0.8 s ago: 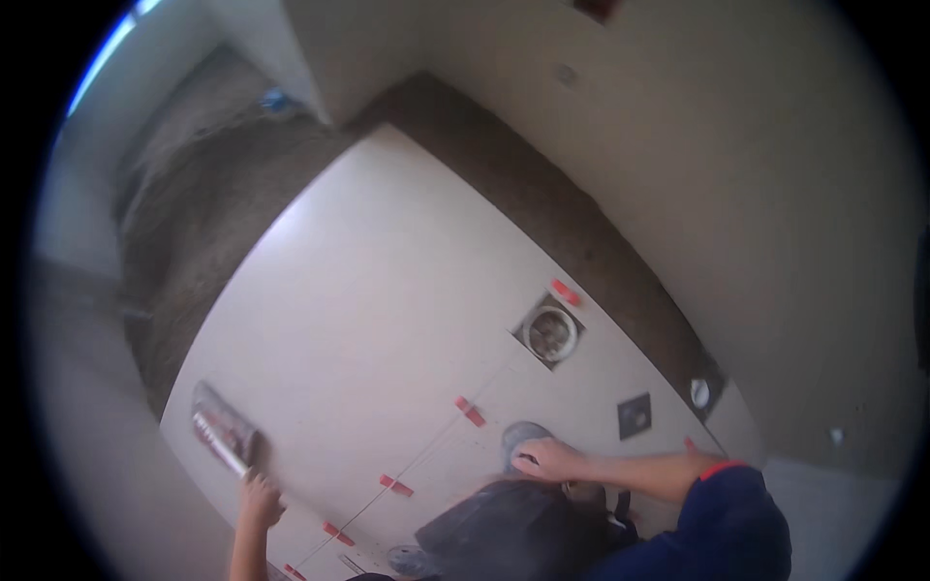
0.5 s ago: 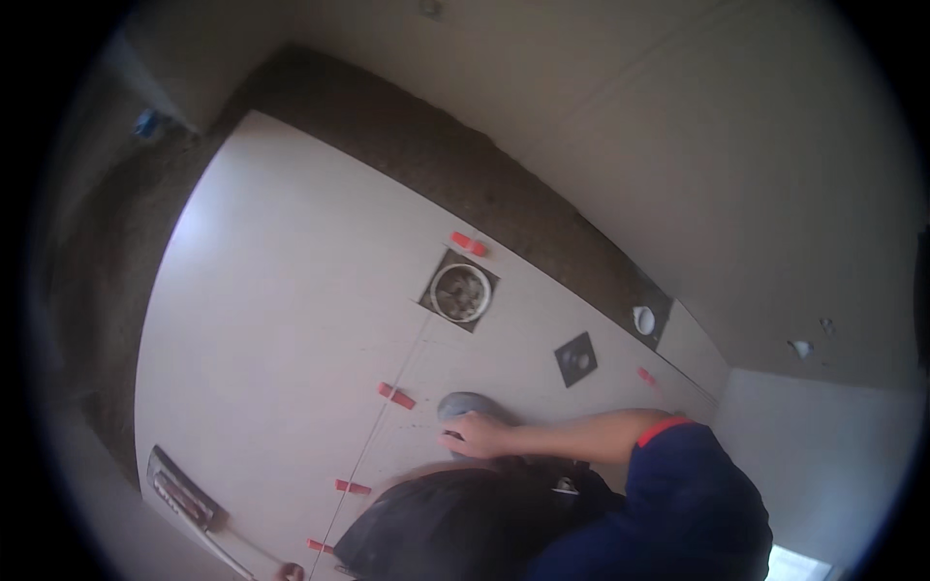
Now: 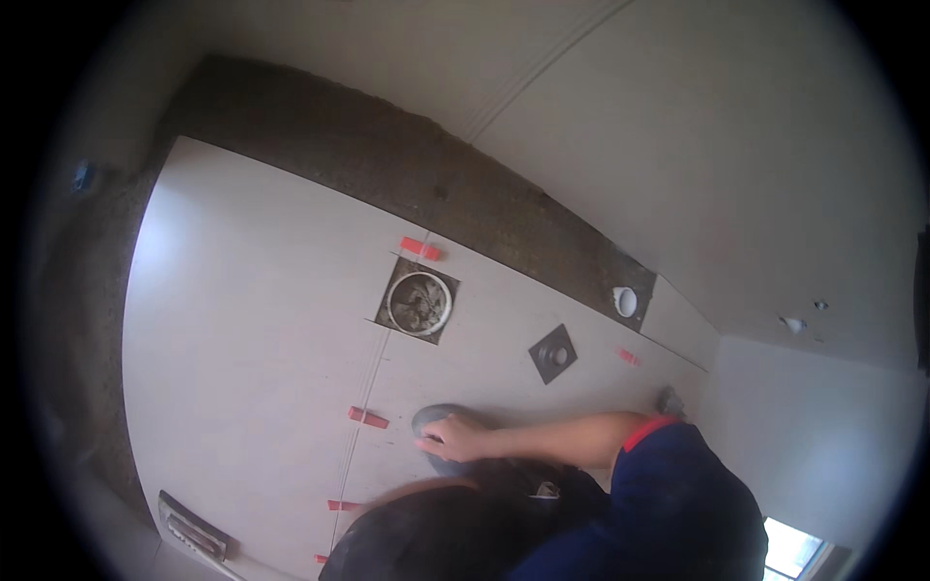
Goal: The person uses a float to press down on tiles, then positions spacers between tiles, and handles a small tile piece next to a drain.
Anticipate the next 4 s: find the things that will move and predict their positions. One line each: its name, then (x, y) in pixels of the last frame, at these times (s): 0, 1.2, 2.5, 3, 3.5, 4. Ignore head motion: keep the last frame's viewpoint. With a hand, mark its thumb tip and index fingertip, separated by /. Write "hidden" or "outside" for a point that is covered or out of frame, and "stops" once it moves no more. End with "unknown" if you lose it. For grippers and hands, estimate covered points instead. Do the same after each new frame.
small yellow tape measure: hidden (509, 444) (504, 440) (574, 462) (594, 491) (601, 495)
left hand: (320, 538)/(315, 539) (322, 413)/(298, 382) (316, 433)/(297, 408) (311, 413)/(286, 388) (295, 390)/(267, 362) (393, 358)/(385, 311)
right hand: (419, 443)/(433, 445) (453, 430)/(455, 427) (482, 451)/(492, 435) (561, 463)/(574, 461) (579, 488)/(595, 487) (597, 490)/(600, 498)

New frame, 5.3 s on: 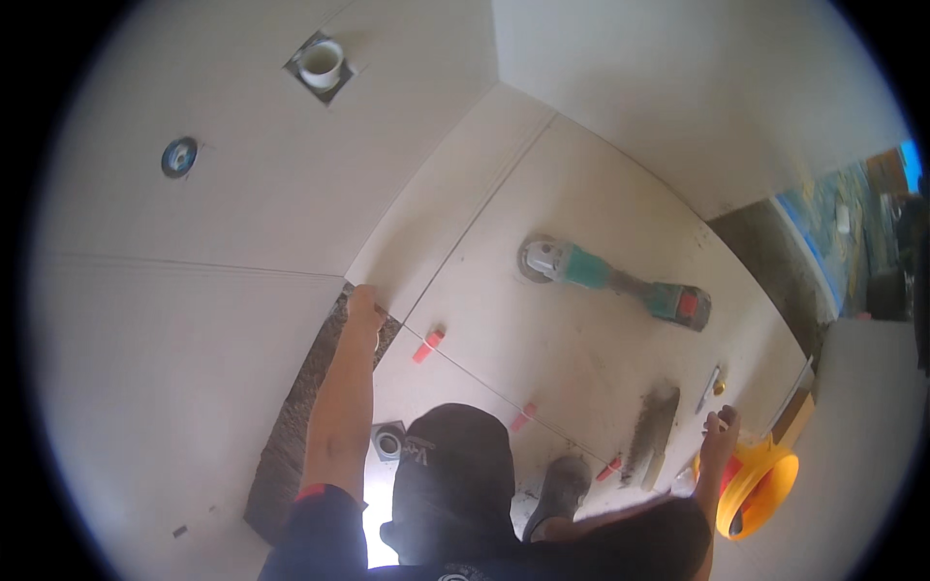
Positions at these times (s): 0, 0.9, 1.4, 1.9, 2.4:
teal angle grinder: (613, 280) (674, 279) (680, 282) (681, 296) (681, 296)
long narrow tile strip: (443, 196) (423, 196) (412, 185) (313, 244) outside
left hand: (370, 287)/(370, 286) (339, 262)/(356, 255) (308, 237)/(321, 220) (240, 413)/(231, 385) unknown
right hand: (710, 413)/(722, 403) (676, 300)/(674, 283) (682, 299)/(691, 277) (644, 507)/(656, 479) outside

